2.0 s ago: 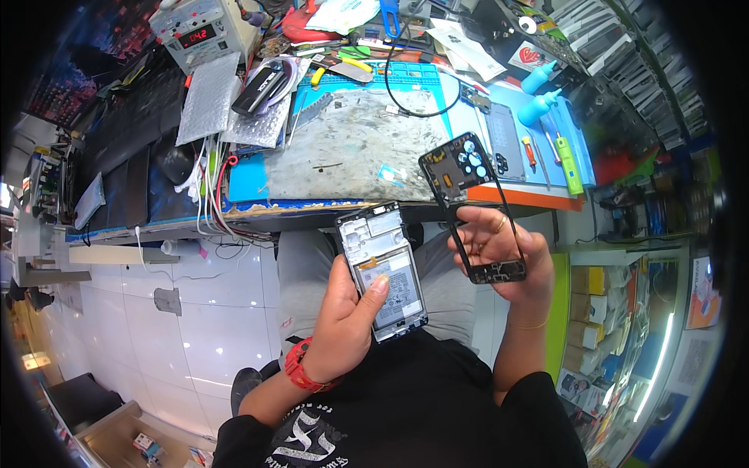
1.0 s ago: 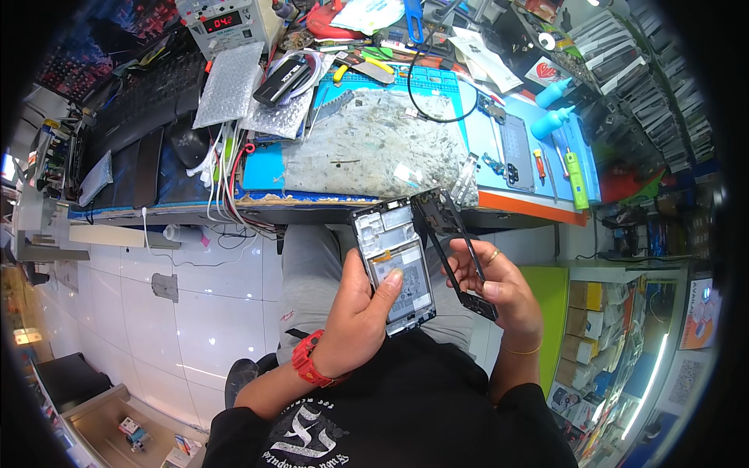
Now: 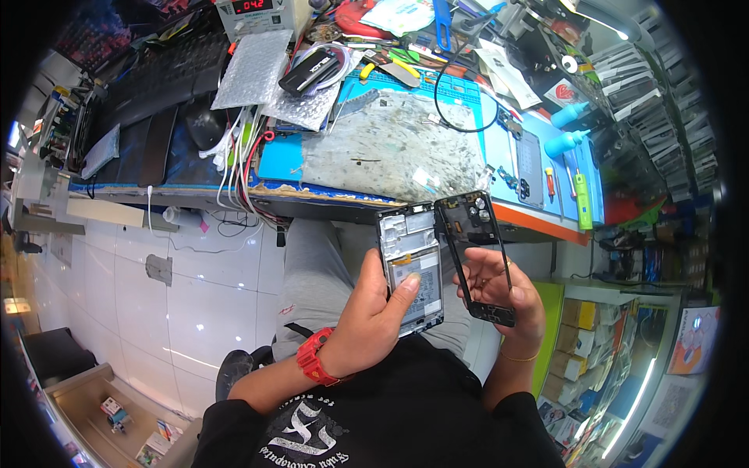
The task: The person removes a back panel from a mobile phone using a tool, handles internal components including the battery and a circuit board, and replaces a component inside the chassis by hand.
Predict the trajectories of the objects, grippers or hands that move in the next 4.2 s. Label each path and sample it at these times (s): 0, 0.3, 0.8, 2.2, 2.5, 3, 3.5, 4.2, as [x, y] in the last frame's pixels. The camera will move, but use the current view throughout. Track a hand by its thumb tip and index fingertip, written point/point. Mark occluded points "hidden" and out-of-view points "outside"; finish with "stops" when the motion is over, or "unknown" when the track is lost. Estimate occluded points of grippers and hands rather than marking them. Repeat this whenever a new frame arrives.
right hand: [516, 291]/[470, 249] [526, 286]/[471, 248] [521, 292]/[471, 249] [526, 297]/[471, 254] [524, 297]/[471, 256] [525, 296]/[471, 255] [530, 295]/[472, 257] [532, 297]/[475, 255]

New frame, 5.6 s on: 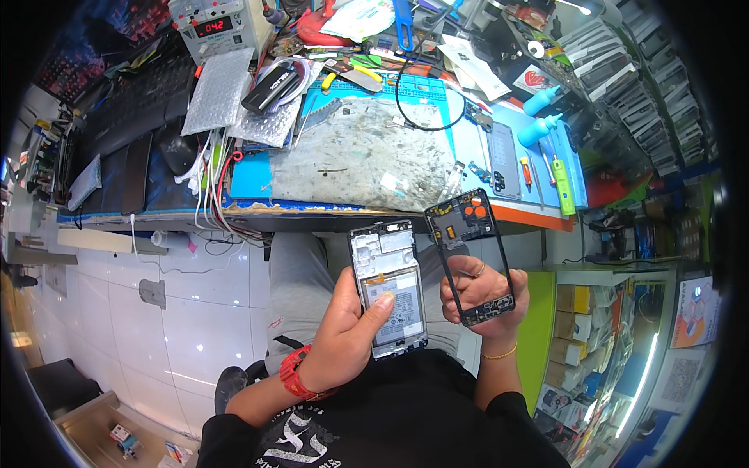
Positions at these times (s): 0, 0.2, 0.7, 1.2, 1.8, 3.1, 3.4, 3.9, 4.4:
open phone chassis with battery: hidden [389, 289] [389, 289] [386, 289] [332, 287] [334, 290] [340, 293] stops
black phone back frame: [470, 257] [472, 258] [470, 260] [468, 259] [373, 175] [454, 135] stops
phone circuit board: [479, 116] [479, 116] [479, 116] [479, 116] [479, 116] [479, 116] [484, 118] [483, 116] [504, 101]
right hand: [521, 265]/[451, 257] [522, 266]/[452, 257] [525, 275]/[452, 261] [523, 275]/[451, 260] [393, 222]/[407, 159] [486, 132]/[496, 118] [488, 130]/[492, 116] [487, 130]/[492, 112] [509, 117]/[522, 95]

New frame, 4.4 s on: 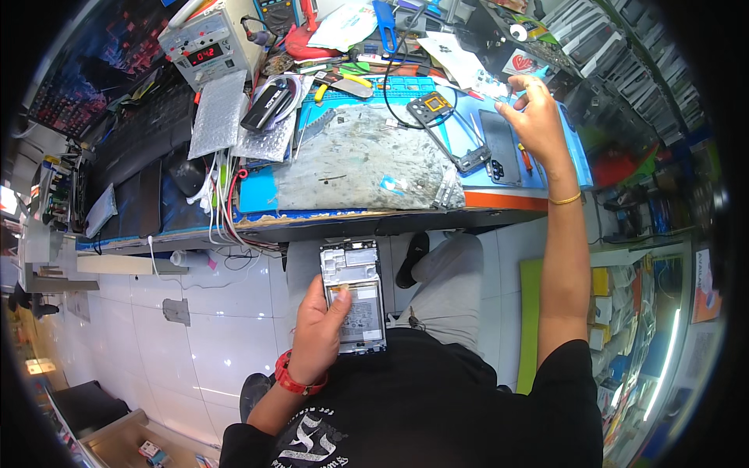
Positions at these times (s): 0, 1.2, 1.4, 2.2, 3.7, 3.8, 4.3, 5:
open phone chassis with battery: [353, 297] [356, 299] [355, 297] [360, 297] [377, 306] [378, 309] [360, 310] [355, 316]
phone circuit board: [494, 90] [487, 119] stops
left hand: [347, 289]/[353, 272] [348, 290]/[356, 273] [348, 289]/[356, 272] [354, 288]/[363, 275] [377, 300]/[377, 285] [377, 302]/[374, 285] [358, 317]/[353, 282] [349, 326]/[345, 294]
right hand: [502, 105]/[512, 81] [497, 134]/[503, 120] [496, 132]/[501, 120] [399, 269]/[403, 262] [468, 226]/[471, 217] [456, 238]/[459, 228] [424, 198]/[427, 193] [357, 172]/[353, 170]

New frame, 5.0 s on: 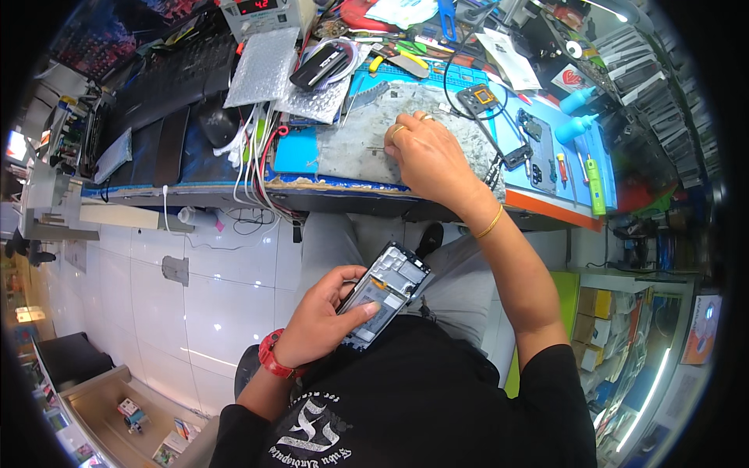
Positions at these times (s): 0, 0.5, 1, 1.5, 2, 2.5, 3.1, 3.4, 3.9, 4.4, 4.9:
open phone chassis with battery: [382, 297] [400, 335] [400, 336] [404, 314] [402, 298] [400, 281] [396, 276] [400, 278] stops
small thin flex strip: [377, 149] [407, 316] [415, 314] [432, 287] hidden hidden hidden hidden hidden hidden hidden
left hand: [375, 307]/[372, 273] [391, 350]/[388, 318] [394, 350]/[389, 318] [397, 321]/[397, 295] [375, 287]/[418, 281] [377, 284]/[423, 272] [377, 282]/[416, 266] [381, 283]/[408, 258] [395, 290]/[396, 251] stops
right hand: [401, 149]/[397, 147] [437, 308]/[427, 306] [438, 319]/[431, 314] [441, 293]/[439, 286] [426, 288]/[427, 274] [408, 304]/[406, 285] [405, 301]/[402, 290] [409, 295]/[407, 285] [414, 296]/[409, 288] [415, 303]/[409, 287] [413, 302]/[413, 290]

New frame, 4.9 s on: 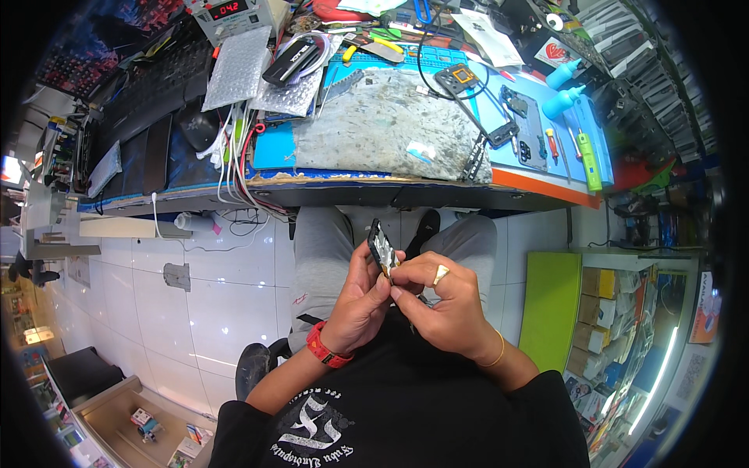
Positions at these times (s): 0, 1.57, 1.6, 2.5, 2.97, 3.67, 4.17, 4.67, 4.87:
open phone chassis with battery: [387, 269] [394, 307] [391, 308] [391, 316] stops
metal tweezers: [563, 153] [563, 153] [563, 153] [573, 145] [420, 294] stops
left hand: [383, 279]/[384, 240] [368, 275]/[420, 283] [366, 277]/[418, 284] [370, 279]/[423, 293] [381, 285]/[427, 299] stops
right hand: [399, 291]/[398, 277] [451, 248]/[455, 232] [458, 239]/[462, 227] [585, 156]/[589, 147] [454, 288]/[444, 279] [453, 299]/[441, 285] stops

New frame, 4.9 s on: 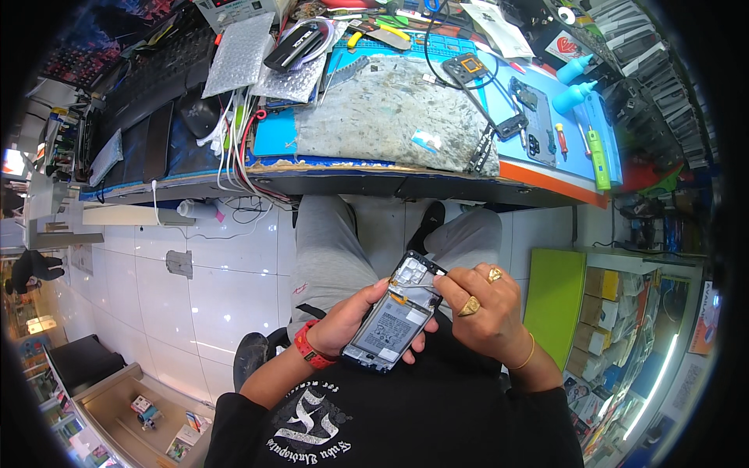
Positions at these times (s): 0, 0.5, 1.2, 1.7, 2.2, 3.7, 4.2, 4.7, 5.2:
open phone chassis with battery: [396, 312] [396, 313] [406, 335] [403, 335] [408, 336] [410, 333] [404, 331] [400, 334] [404, 337]
metal tweezers: [420, 287] [421, 287] [438, 343] [443, 346] [434, 346] [449, 339] [436, 342] stops
left hand: [384, 279]/[430, 292] [386, 280]/[430, 293] [411, 315]/[436, 311] [397, 309]/[435, 310] [411, 322]/[436, 305] [412, 322]/[432, 298] [409, 314]/[433, 301] [395, 311]/[426, 308] [407, 321]/[434, 320]
right hand: [458, 291]/[443, 282] [457, 291]/[443, 282] [446, 312]/[437, 310] [440, 319]/[431, 315] [442, 314]/[438, 318] [438, 311]/[432, 301] [443, 313]/[424, 308] stops

